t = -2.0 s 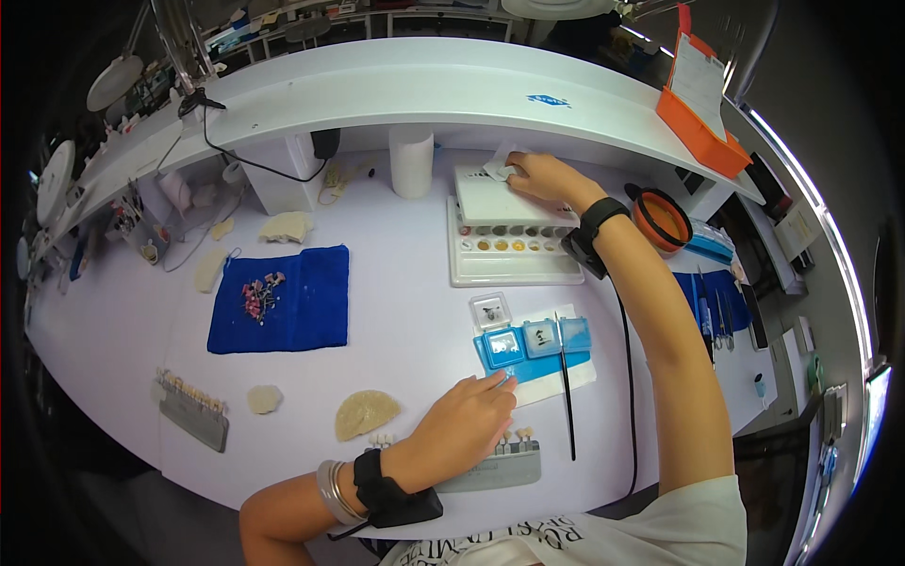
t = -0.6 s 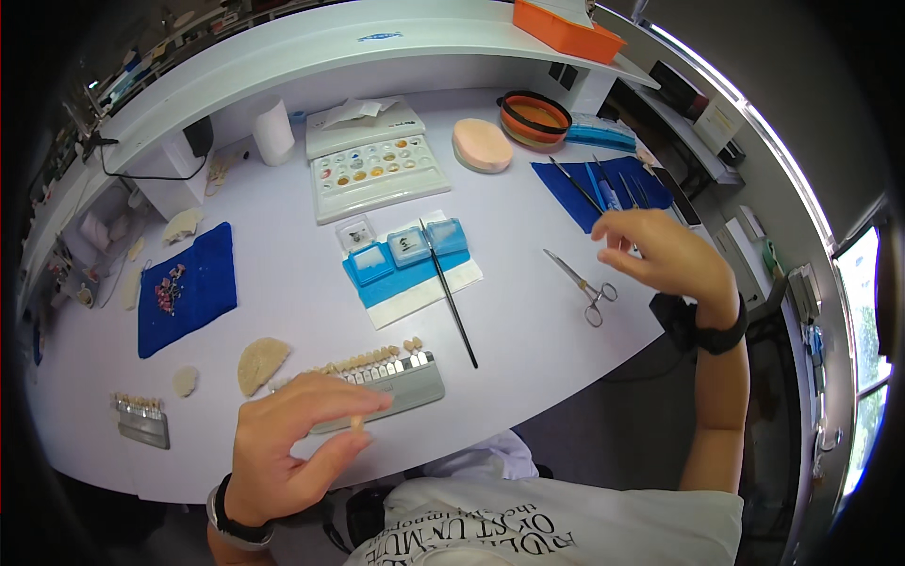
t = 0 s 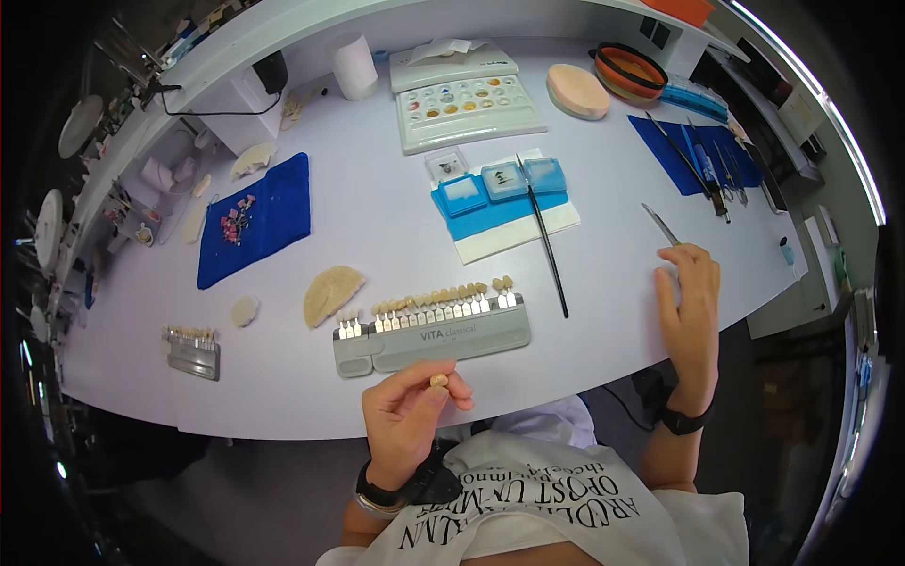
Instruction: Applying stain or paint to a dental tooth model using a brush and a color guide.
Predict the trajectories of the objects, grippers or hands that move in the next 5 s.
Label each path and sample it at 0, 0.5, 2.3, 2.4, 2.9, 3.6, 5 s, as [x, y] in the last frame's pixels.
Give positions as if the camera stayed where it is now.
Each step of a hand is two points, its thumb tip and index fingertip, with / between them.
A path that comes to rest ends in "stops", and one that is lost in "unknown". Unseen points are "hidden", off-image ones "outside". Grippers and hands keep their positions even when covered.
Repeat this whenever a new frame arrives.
small ceramic tooth crown: [438, 381] [462, 370] [483, 418] [478, 422] [469, 431] [459, 440] [461, 448]
steel locking forceps: [672, 239] [683, 257] [533, 461] [528, 465] [520, 464] [520, 465] [524, 471]
left hand: [437, 392]/[448, 364] [461, 378]/[459, 357] [450, 423]/[490, 401] [457, 421]/[488, 406] [451, 431]/[469, 410] [445, 439]/[466, 415] [450, 445]/[467, 423]
right hand: [657, 283]/[662, 261] [697, 287]/[699, 261] [548, 537]/[524, 484] [551, 542]/[519, 485] [541, 530]/[520, 483] stops

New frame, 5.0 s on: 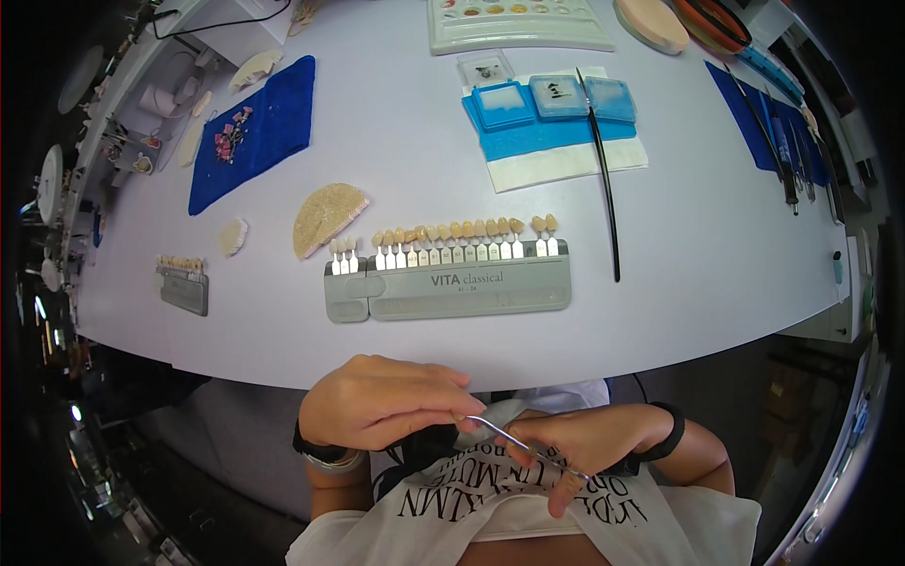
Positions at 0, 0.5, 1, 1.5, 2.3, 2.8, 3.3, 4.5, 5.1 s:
small ceramic tooth crown: [465, 420] [466, 414] [465, 413] [469, 415] [425, 401] [386, 386] [486, 442] [550, 379] [545, 371]
steel locking forceps: [532, 451] [531, 445] [531, 445] [541, 448] [474, 483] [284, 332] [421, 369] [451, 311] [438, 306]
thin black paintbrush: [604, 174] [604, 174] [604, 174] [604, 174] [604, 174] [652, 194] [602, 318] [612, 295] [630, 302]
large gray VITA tooth shade guide: [448, 279] [448, 279] [448, 279] [448, 279] [448, 279] [448, 279] [537, 283] [604, 348] [601, 344]
left hand: [452, 421]/[476, 399] [450, 409]/[468, 396] [455, 409]/[477, 388] [463, 433]/[484, 379] [459, 490]/[468, 456] [255, 335]/[304, 335] [402, 361]/[443, 375] [411, 295]/[469, 309] [401, 296]/[461, 307]
right hand: [542, 518]/[528, 466] [539, 516]/[529, 463] [538, 516]/[532, 462] [540, 506]/[550, 467] [637, 266]/[624, 239] [647, 178]/[650, 168] [561, 351]/[574, 309] [590, 298]/[585, 283] [599, 302]/[596, 288]

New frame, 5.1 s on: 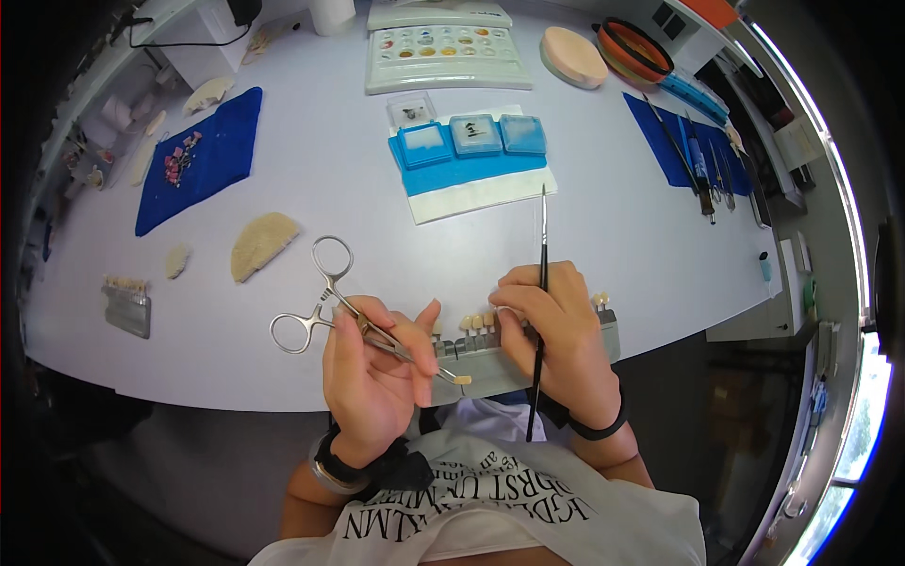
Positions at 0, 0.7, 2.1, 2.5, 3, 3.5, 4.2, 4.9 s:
small ceramic tooth crown: [462, 379] [463, 362] [349, 397] [353, 394] [357, 385] [342, 402] [327, 380] [333, 371]
steel locking forceps: [361, 323] [354, 322] [253, 377] [253, 373] [266, 363] [249, 399] [232, 381] [239, 373]
thin black paintbrush: [542, 314] [558, 317] [462, 412] [449, 402] [468, 396] [510, 440] [408, 375] [414, 372]
large gray VITA tooth shade guide: [516, 354] [510, 359] [423, 440] [418, 441] [428, 429] [461, 472] [413, 402] [421, 403]
left hand: [328, 314]/[381, 323] [328, 319]/[373, 307] [215, 391]/[265, 377] [216, 383]/[264, 372] [230, 368]/[281, 356] [219, 414]/[264, 395] [201, 401]/[243, 382] [210, 394]/[253, 374]
right hand: [512, 317]/[506, 303] [526, 317]/[522, 301] [443, 429]/[423, 422] [440, 430]/[420, 421] [444, 460]/[421, 421] [474, 474]/[452, 464] [419, 399]/[407, 390] [423, 400]/[402, 390]

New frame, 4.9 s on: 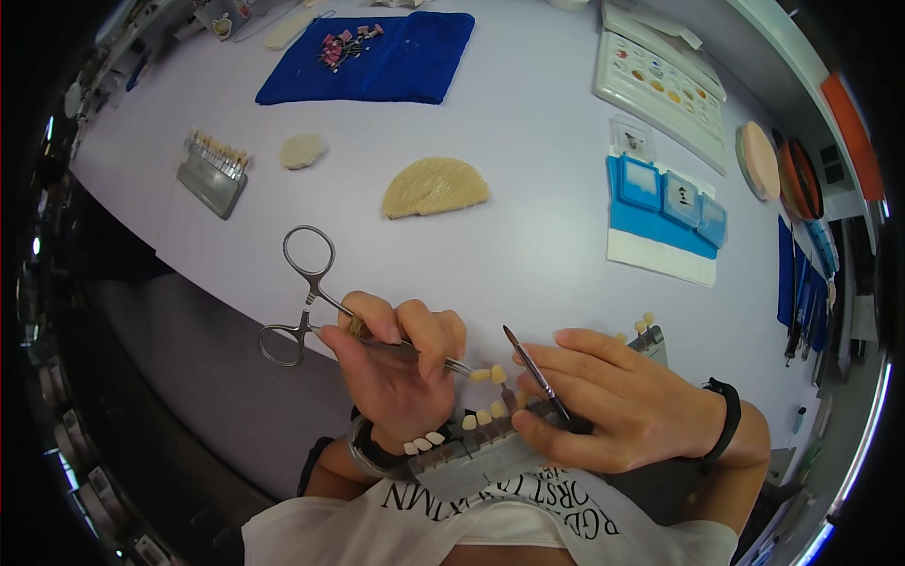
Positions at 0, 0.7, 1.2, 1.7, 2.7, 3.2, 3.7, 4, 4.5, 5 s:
small ceramic tooth crown: [481, 374] [463, 364] [524, 384] [523, 391] outside [703, 550] [672, 560] [600, 495] [473, 379] [477, 367]
steel locking forceps: [359, 328] [348, 327] [414, 333] [422, 329] [684, 524] [755, 504] [726, 509] [594, 395] [380, 301] [379, 298]
thin black paintbrush: [559, 405] [583, 397] [667, 374] [737, 189] hidden hidden [836, 479] [789, 443] [750, 200] [745, 218]
large gray VITA tooth shade guide: [537, 429] [562, 423] [616, 387] stops
left hand: [305, 334]/[379, 338] [297, 327]/[366, 331] [360, 325]/[436, 341] [375, 313]/[442, 341] [684, 549]/[651, 534] [772, 485]/[756, 511] [746, 488]/[745, 507] [562, 362]/[610, 407] [342, 283]/[399, 299] [335, 306]/[410, 277]
right hand: [551, 433]/[540, 418] [576, 449]/[567, 410] [622, 431]/[650, 356] [724, 169]/[705, 184] unknown

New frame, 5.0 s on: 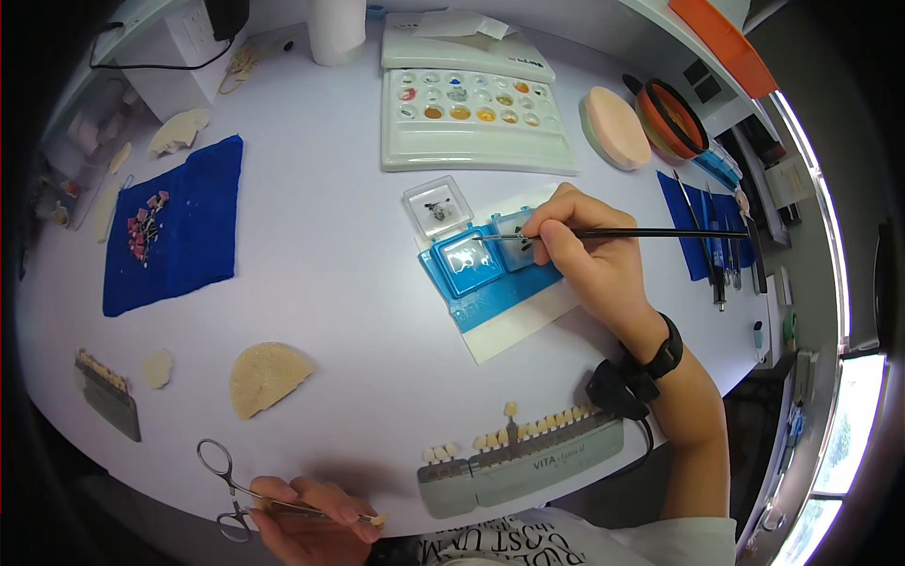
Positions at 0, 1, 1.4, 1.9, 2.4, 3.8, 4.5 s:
small ceramic tooth crown: [378, 519] [397, 515] [399, 516] [398, 516] stops
steel locking forceps: [271, 502] [289, 504] stops
thin black paintbrush: [611, 233] [611, 264] [615, 264] [713, 174] [632, 92] [642, 281] [616, 266]
left hand: [249, 515]/[282, 483] [259, 513]/[302, 486] [260, 514]/[304, 489] [263, 513]/[303, 489] [267, 509]/[305, 485] [258, 502]/[296, 488] [258, 503]/[298, 492]
right hand: [545, 232]/[530, 233] [546, 266]/[534, 268] [546, 268]/[536, 269] [696, 150]/[667, 155] [608, 70]/[592, 92] [588, 281]/[584, 296] [546, 271]/[532, 268]

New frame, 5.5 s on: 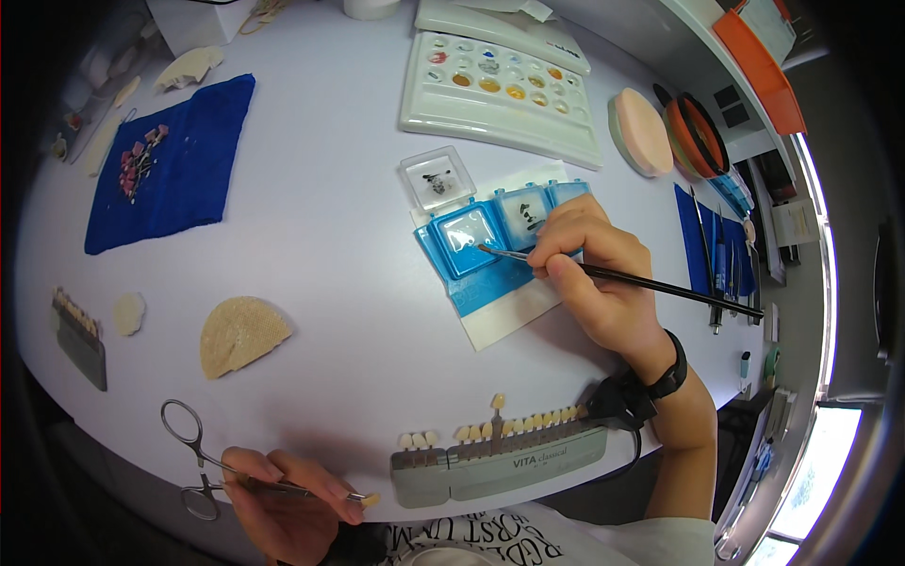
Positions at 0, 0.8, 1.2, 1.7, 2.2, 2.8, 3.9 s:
small ceramic tooth crown: [371, 499] [375, 487] [432, 520] [429, 516] [434, 511] stops
steel locking forceps: [254, 478] [256, 483] [316, 545] [324, 548] [321, 539] [327, 546] [329, 550]
thin black paintbrush: [622, 279] [619, 296] [687, 535] [516, 546] [512, 544] [507, 540] [498, 545]
left hand: [221, 477]/[260, 469] [219, 483]/[265, 473] [295, 558]/[329, 524] [298, 559]/[342, 538] [302, 544]/[344, 530] [304, 555]/[349, 533] [311, 565]/[342, 538]
right hand: [551, 272]/[544, 264] [562, 289]/[554, 278] [660, 545]/[666, 533] [489, 539]/[492, 549] [488, 538]/[489, 545] [487, 535]/[481, 543] [479, 544]/[475, 550]

